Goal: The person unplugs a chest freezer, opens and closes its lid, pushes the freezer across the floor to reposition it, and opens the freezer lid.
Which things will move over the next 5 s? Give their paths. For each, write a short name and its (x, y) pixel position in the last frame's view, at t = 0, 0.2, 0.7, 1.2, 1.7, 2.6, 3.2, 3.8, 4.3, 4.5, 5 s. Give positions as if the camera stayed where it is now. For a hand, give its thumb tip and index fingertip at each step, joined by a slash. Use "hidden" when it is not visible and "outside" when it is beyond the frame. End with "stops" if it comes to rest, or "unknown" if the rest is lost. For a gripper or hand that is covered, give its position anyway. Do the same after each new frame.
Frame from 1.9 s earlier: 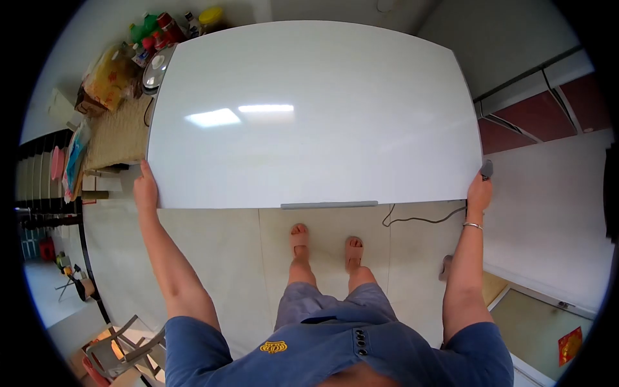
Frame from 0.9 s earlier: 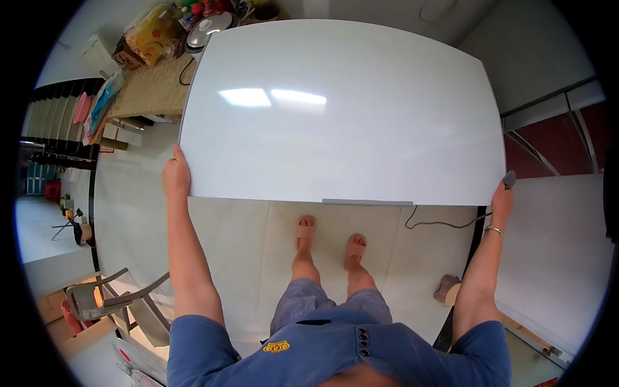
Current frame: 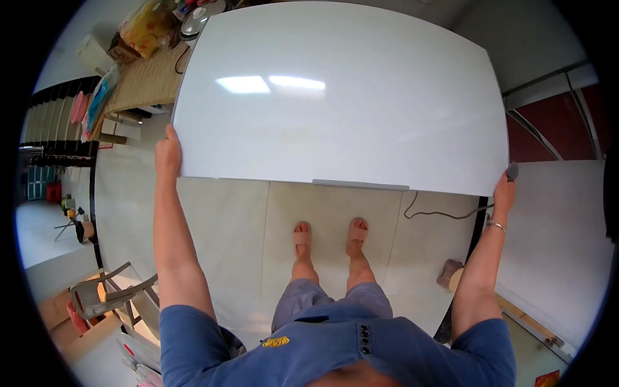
white chest freezer: (343, 95) (344, 93) (347, 96) (340, 91) (333, 96) (338, 113) (331, 118) (344, 124) (345, 133) (339, 137) (339, 142)
gray power plug with cord: (513, 172) (513, 172) (513, 172) (514, 171) (513, 180) (517, 176) (516, 194) (511, 209) (516, 204) (516, 204) (511, 221)
left hand: (170, 125)/(174, 142) (171, 125)/(174, 142) (171, 136)/(177, 153) (171, 140)/(178, 155) (169, 135)/(175, 150) (174, 161)/(181, 179) (168, 163)/(176, 178) (166, 160)/(174, 177) (171, 186)/(181, 202) (173, 193)/(184, 206) (168, 186)/(176, 200)
right hand: (506, 170)/(507, 175) (505, 168)/(506, 176) (506, 171)/(507, 180) (508, 166)/(507, 177) (506, 175)/(505, 188) (510, 174)/(509, 185) (509, 191)/(506, 201) (506, 206)/(502, 216) (509, 202)/(507, 212) (510, 201)/(506, 211) (505, 219)/(502, 227)

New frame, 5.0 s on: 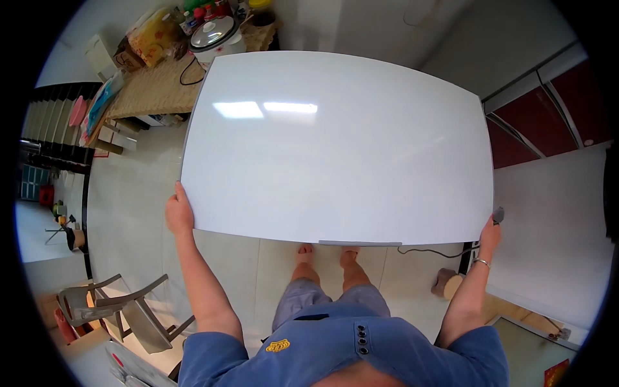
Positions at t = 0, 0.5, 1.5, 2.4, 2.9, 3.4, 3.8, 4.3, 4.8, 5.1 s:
white chest freezer: (341, 146) (337, 161) (337, 189) (323, 207) (316, 234) (315, 253) (323, 257) (332, 274) (332, 293) (331, 296)
gray power plug with cord: (498, 216) (489, 241) (498, 232) (495, 237) (482, 280) (470, 303) (475, 298) (484, 291) (489, 283) (489, 286)
left hand: (179, 183)/(184, 200) (170, 180)/(175, 198) (177, 235)/(187, 248) (179, 255)/(187, 264) (164, 248)/(170, 257) (158, 242)/(165, 252) (161, 254)/(168, 262) (175, 298)/(183, 301) (196, 340)/(205, 337) (195, 338)/(204, 339)
right hand: (493, 214)/(491, 223) (484, 239)/(481, 247) (491, 231)/(489, 238) (490, 236)/(488, 243) (474, 279)/(472, 283) (464, 302)/(462, 305) (468, 298)/(466, 301) (478, 291)/(476, 294) (483, 285)/(481, 285) (484, 287)/(482, 288)

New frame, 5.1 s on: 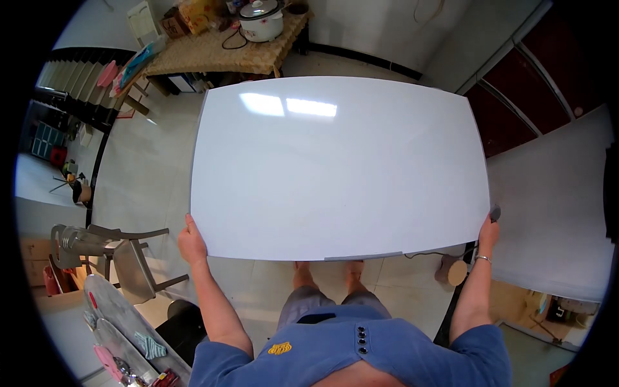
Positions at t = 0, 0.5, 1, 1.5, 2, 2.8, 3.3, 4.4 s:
white chest freezer: (340, 165) (347, 165) (352, 166) (352, 169) (353, 167) (353, 167) (347, 168) (333, 176)
gray power plug with cord: (495, 214) (489, 231) (486, 235) (486, 238) (487, 238) (486, 238) (488, 230) (490, 223)
left hand: (188, 215)/(196, 230) (183, 214)/(189, 229) (182, 215)/(190, 231) (180, 220)/(187, 231) (180, 220)/(188, 228) (181, 219)/(188, 231) (182, 216)/(187, 226) (181, 238)/(184, 236)
right hand: (490, 212)/(489, 220) (484, 230)/(484, 236) (483, 232)/(485, 236) (483, 233)/(482, 239) (485, 231)/(484, 235) (483, 234)/(485, 236) (484, 229)/(485, 234) (484, 222)/(484, 228)

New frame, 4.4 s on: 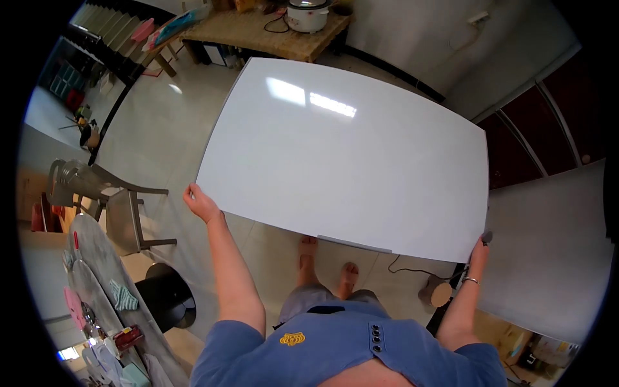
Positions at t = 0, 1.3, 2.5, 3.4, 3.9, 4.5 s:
white chest freezer: (354, 155) (335, 180) (346, 213) (352, 225) (350, 229) (344, 246)
gray power plug with cord: (486, 238) (455, 290) (470, 287) (483, 284) (468, 302) (444, 333)
left hand: (191, 184)/(193, 184) (173, 160)/(177, 165) (171, 227)/(180, 230) (182, 265)/(190, 265) (169, 246)/(175, 247) (157, 233)/(164, 235)
right hand: (482, 235)/(480, 242) (448, 286)/(450, 291) (465, 284)/(465, 286) (478, 280)/(476, 285) (464, 299)/(464, 302) (443, 328)/(442, 329)

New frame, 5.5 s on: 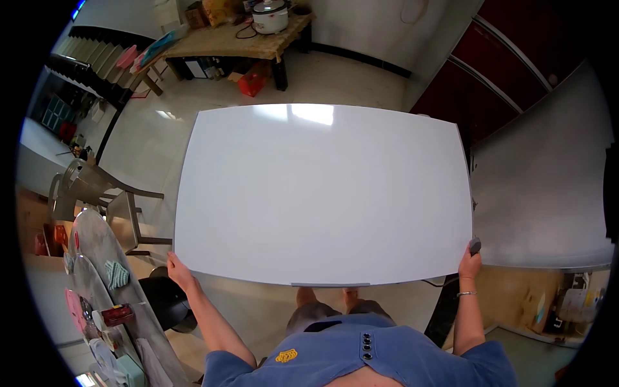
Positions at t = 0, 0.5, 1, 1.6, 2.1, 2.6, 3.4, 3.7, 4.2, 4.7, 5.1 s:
white chest freezer: (325, 193) (328, 197) (329, 202) (330, 197) (328, 195) (325, 201) (323, 207) (313, 211) stops
gray power plug with cord: (475, 247) (478, 247) (479, 246) (479, 245) (475, 251) (469, 268) (469, 280) (465, 282) (469, 273) (468, 271) (466, 278)
left hand: (168, 253)/(180, 254) (175, 263)/(184, 264) (174, 263)/(182, 261) (175, 260)/(180, 260) (169, 255)/(175, 256) (163, 250)/(170, 250) (209, 286)/(208, 284) (264, 307)/(260, 301) (283, 334)/(281, 330) (282, 331)/(279, 328) (284, 326)/(279, 323)
right hand: (469, 244)/(471, 247) (474, 242)/(474, 246) (475, 239)/(473, 244) (475, 240)/(473, 248) (470, 247)/(470, 255) (463, 264)/(466, 266) (464, 275)/(462, 278) (459, 279)/(462, 280) (462, 270)/(459, 271) (462, 268)/(460, 269) (462, 274)/(460, 274)

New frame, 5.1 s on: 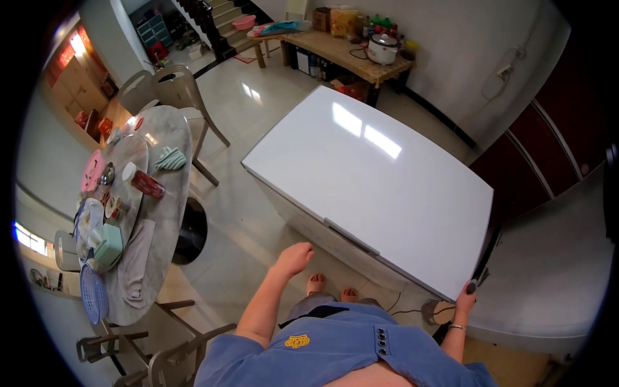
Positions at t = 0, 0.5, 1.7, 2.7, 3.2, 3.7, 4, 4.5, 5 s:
white chest freezer: (375, 186) (383, 185) (385, 189) (389, 193) (389, 193) (389, 193) (389, 193) (389, 193) (389, 204)
gray power plug with cord: (471, 288) (470, 289) (468, 291) (465, 285) (465, 281) (492, 308) (523, 287) (521, 230) (495, 201)
left hand: (312, 255)/(308, 253) (346, 235)/(354, 226) (358, 235)/(361, 216) (358, 219)/(359, 204) (375, 243)/(377, 232) (445, 289)/(446, 286) (452, 288)/(451, 282) (444, 279)/(441, 271) (414, 291)/(408, 288)
right hand: (469, 280)/(466, 286) (467, 281)/(464, 290) (468, 281)/(461, 288) (463, 283)/(465, 282) (463, 281)/(464, 281) (490, 302)/(481, 310) (523, 281)/(513, 288) (521, 225)/(511, 232) (494, 197)/(490, 197)

